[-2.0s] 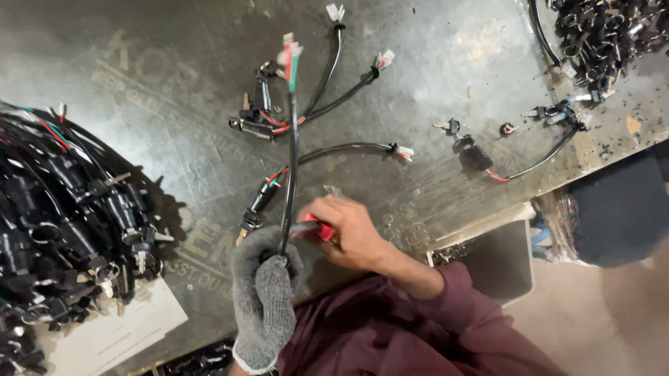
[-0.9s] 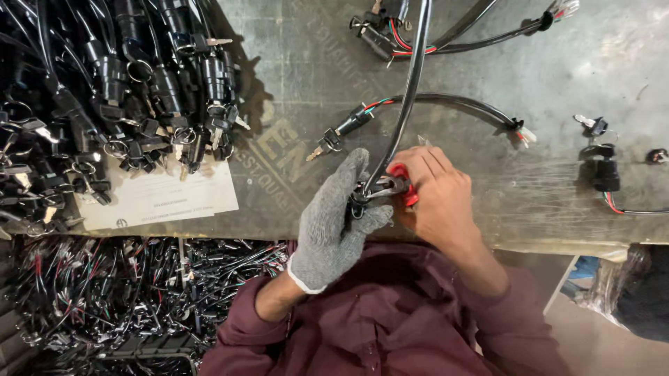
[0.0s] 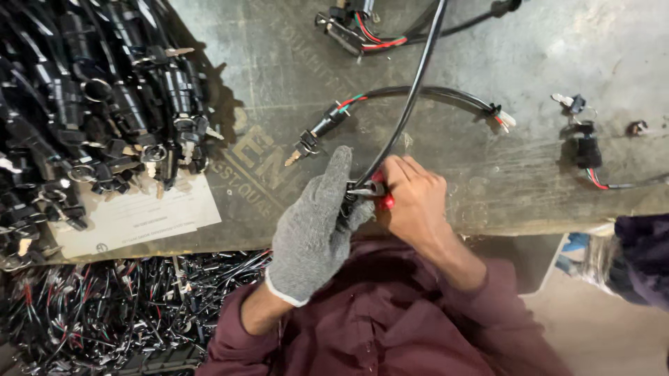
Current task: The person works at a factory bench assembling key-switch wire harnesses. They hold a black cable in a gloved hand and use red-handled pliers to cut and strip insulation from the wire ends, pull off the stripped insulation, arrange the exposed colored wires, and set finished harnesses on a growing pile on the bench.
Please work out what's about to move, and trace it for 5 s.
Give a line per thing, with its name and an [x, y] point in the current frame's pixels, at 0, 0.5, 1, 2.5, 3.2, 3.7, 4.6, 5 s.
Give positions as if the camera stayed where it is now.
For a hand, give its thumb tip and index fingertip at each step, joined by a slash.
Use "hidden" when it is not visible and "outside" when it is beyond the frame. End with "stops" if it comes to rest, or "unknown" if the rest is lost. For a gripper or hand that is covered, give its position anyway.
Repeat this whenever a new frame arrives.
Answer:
red-handled pliers: [376, 190] [376, 191] [392, 155] stops
black key-switch harness: [408, 110] [422, 129] hidden hidden hidden hidden hidden hidden
black key-switch harness: [397, 91] [397, 91] [397, 91] [338, 231] [401, 218] [432, 233] [271, 170] [269, 203]
left hand: [357, 215]/[338, 155] [369, 225]/[353, 172] [274, 147]/[221, 94] [303, 264]/[321, 264] [387, 248]/[395, 234] [399, 267]/[405, 251] [331, 183]/[322, 165] [342, 205]/[334, 190]
right hand: [377, 193]/[384, 177] [357, 202]/[366, 176] [369, 107]/[363, 79] [328, 320]/[327, 209] [434, 214]/[393, 232] [475, 213]/[438, 240] [345, 216]/[356, 176] [360, 206]/[366, 182]

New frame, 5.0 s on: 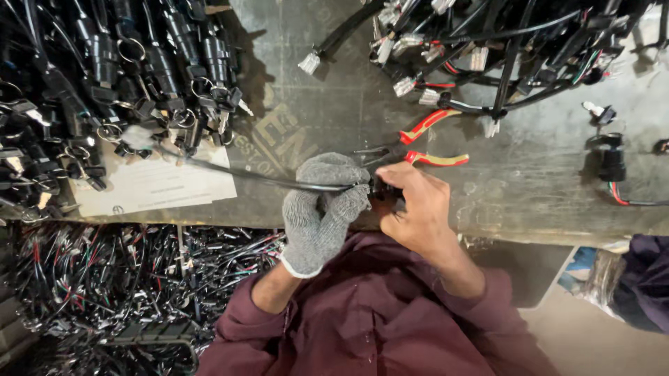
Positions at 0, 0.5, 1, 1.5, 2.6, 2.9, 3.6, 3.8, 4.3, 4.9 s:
red-handled pliers: [413, 146] [413, 146] [413, 146] [413, 146] [413, 146] [440, 145] [395, 192] [390, 193] [396, 202] [400, 207]
black key-switch harness: [287, 184] [272, 183] [337, 144] [355, 133] [343, 105] [398, 117] [435, 166] [416, 133] [429, 136] [421, 196]
left hand: [360, 193]/[355, 177] [371, 202]/[359, 180] [366, 200]/[351, 157] [388, 227]/[394, 176] [350, 181]/[357, 155] [355, 196]/[363, 172] [375, 231]/[367, 162] [377, 215]/[355, 157] [357, 212]/[354, 175] [383, 244]/[383, 184]
right hand: [375, 198]/[386, 173] [386, 195]/[374, 170] [380, 191]/[380, 166] [385, 205]/[374, 200] [382, 190]/[400, 139] [399, 179]/[414, 144] [369, 189]/[398, 176] [383, 198]/[383, 176] [391, 208]/[403, 191] [368, 194]/[383, 184]

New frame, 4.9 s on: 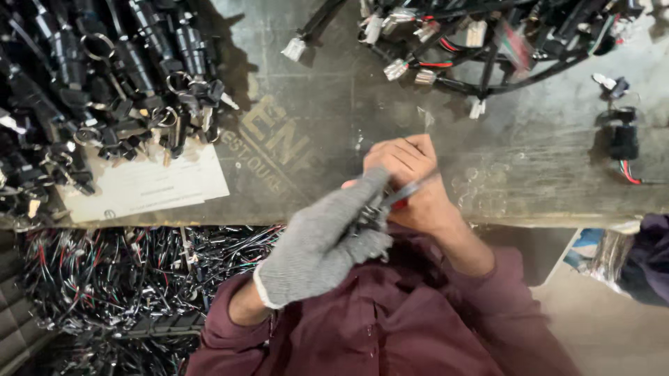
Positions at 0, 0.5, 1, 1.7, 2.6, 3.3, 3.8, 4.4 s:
red-handled pliers: [395, 198] [386, 179] [408, 134] stops
black key-switch harness: [418, 184] [438, 132] hidden hidden hidden hidden hidden hidden
tangled heap of key-switch harnesses: [491, 40] [491, 40] [491, 40] outside outside stops
left hand: [379, 237]/[376, 175] [370, 209]/[354, 153] [284, 125]/[192, 50] outside outside [393, 60]/[387, 2] outside outside
right hand: [363, 184]/[378, 173] [375, 180]/[379, 160] [441, 127]/[486, 28] outside outside outside outside outside

